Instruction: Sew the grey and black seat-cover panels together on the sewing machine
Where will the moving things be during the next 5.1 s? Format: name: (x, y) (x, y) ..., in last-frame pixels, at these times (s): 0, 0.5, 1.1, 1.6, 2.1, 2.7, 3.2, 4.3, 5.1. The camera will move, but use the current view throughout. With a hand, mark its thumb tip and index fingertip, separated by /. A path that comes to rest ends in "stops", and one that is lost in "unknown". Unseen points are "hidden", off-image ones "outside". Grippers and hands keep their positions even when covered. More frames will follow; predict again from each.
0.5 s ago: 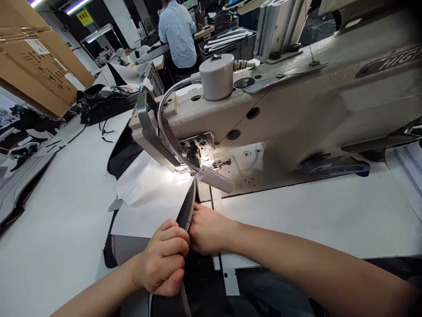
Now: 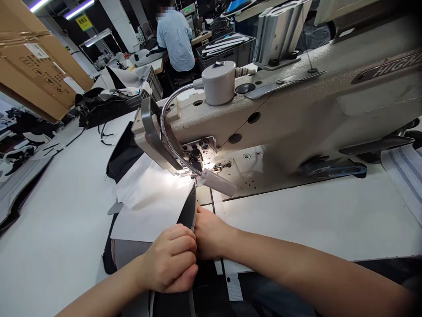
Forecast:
white strip with black edge: (228, 262) (240, 260) (250, 211) (217, 255) (207, 245) (206, 231) hidden hidden hidden
left hand: (195, 265)/(193, 272) (211, 264)/(215, 250) outside/(180, 298) (189, 306)/(170, 295) (182, 210)/(185, 198) (180, 202)/(187, 190) (181, 203)/(199, 188) (175, 210)/(186, 194) (182, 206)/(195, 192)
right hand: (186, 242)/(186, 234) (243, 241)/(227, 234) (260, 236)/(235, 232) (203, 248)/(197, 204) (198, 232)/(195, 201) (199, 229)/(192, 202) (194, 230)/(182, 228) (177, 263)/(168, 240) (200, 256)/(182, 239)

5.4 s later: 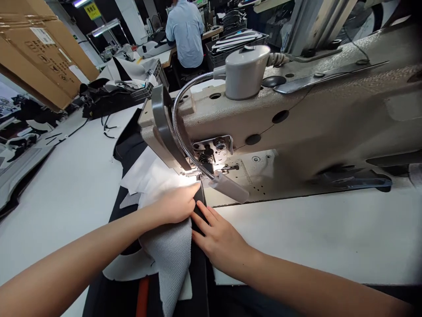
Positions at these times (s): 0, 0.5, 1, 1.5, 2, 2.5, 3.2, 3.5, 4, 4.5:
grey and black seat-cover panels: (155, 233) (155, 232) (151, 225) (152, 231) (154, 228) (155, 224) (152, 217) (157, 217) (150, 213) (149, 203)
left hand: (189, 199)/(198, 194) (183, 207)/(194, 192) (182, 204)/(204, 194) (183, 205)/(197, 190) (190, 201)/(198, 200) (190, 191)/(196, 199) (171, 161)/(171, 157) (160, 172)/(154, 166) (185, 196)/(188, 194) (178, 192)/(186, 193)
right hand: (198, 238)/(187, 228) (195, 252)/(182, 231) (191, 236)/(187, 229) (198, 265)/(183, 234) (194, 232)/(191, 228) (195, 222)/(185, 219) (197, 267)/(182, 249) (204, 232)/(188, 239) (202, 239)/(199, 242) (199, 224)/(189, 220)

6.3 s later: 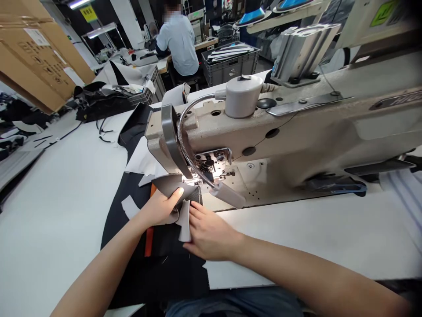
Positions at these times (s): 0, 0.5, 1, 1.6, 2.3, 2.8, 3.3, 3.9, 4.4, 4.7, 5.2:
grey and black seat-cover panels: (148, 207) (150, 210) (149, 214) (148, 212) (150, 206) (148, 209) (146, 208) (148, 199) (148, 196) (145, 197) (145, 194)
left hand: (181, 187)/(184, 187) (181, 190)/(183, 192) (191, 196)/(189, 196) (179, 196)/(180, 194) (184, 200)/(187, 195) (181, 196)/(184, 191) (189, 203)/(191, 198) (195, 210)/(199, 207) (193, 195)/(192, 204) (189, 210)/(199, 202) (189, 208)/(196, 207)
right hand: (180, 243)/(178, 221) (160, 299)/(154, 292) (141, 281)/(148, 231) (215, 252)/(202, 239) (183, 279)/(183, 269) (203, 230)/(193, 216) (191, 245)/(184, 253) (197, 227)/(191, 229) (175, 259)/(180, 261) (184, 251)/(174, 243) (195, 235)/(186, 224)

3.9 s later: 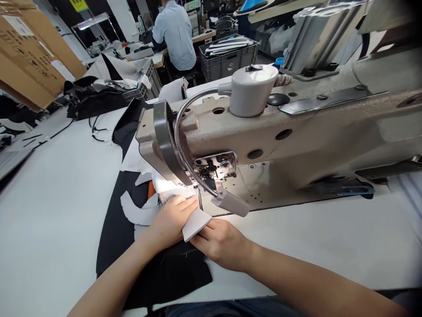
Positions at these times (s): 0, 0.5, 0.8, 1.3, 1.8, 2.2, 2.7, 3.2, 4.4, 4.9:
grey and black seat-cover panels: (144, 204) (143, 201) (141, 202) (140, 199) (140, 194) (140, 194) (138, 184) (136, 178) (144, 162) (140, 175)
left hand: (194, 215)/(199, 211) (193, 199)/(191, 209) (188, 215)/(199, 206) (188, 212)/(195, 212) (185, 209)/(195, 205) (190, 211)/(195, 208) (188, 206)/(198, 204) (192, 203)/(198, 201) (168, 177)/(173, 169) (151, 192)/(155, 183)
right hand: (197, 235)/(191, 236) (174, 270)/(179, 270) (183, 261)/(173, 252) (195, 242)/(185, 230) (191, 244)/(183, 236) (190, 248)/(180, 240) (182, 274)/(174, 243) (167, 268)/(168, 229) (175, 246)/(161, 243) unknown

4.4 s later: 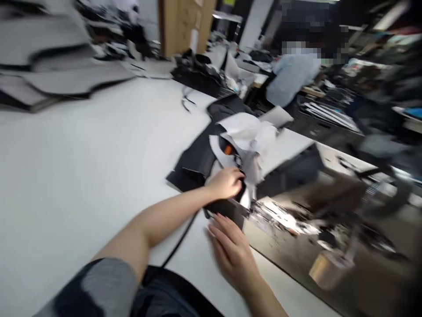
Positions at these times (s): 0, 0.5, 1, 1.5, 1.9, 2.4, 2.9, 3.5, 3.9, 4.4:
grey and black seat-cover panels: (228, 154) (214, 159) (111, 172) (98, 161) (143, 164) (154, 175) (168, 190) (162, 195) (158, 188) (213, 185)
left hand: (239, 181)/(244, 178) (213, 179)/(215, 174) (87, 164)/(91, 160) (181, 187)/(172, 172) (177, 214)/(182, 211) (228, 191)/(235, 191) (239, 208)/(246, 201) (239, 207)/(246, 199) (239, 208)/(246, 199) (234, 199)/(238, 193)

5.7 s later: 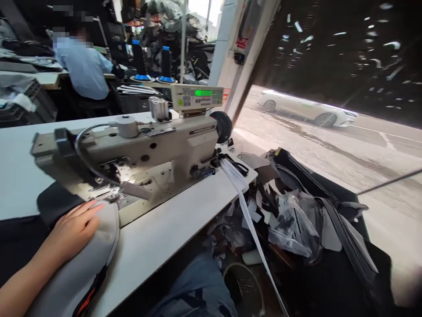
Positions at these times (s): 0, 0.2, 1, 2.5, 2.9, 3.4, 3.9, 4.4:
grey and black seat-cover panels: (49, 255) outside outside outside outside outside outside outside
white fabric tape with blue stripes: (246, 216) (248, 222) (170, 249) (115, 245) (110, 241) (106, 247) (104, 244) (102, 243)
left hand: (93, 214)/(100, 206) (114, 229)/(123, 222) (126, 223)/(132, 221) (124, 241)/(119, 222) (105, 238)/(115, 218) (117, 240)/(118, 219) (122, 239)/(117, 222) (118, 263)/(115, 232)

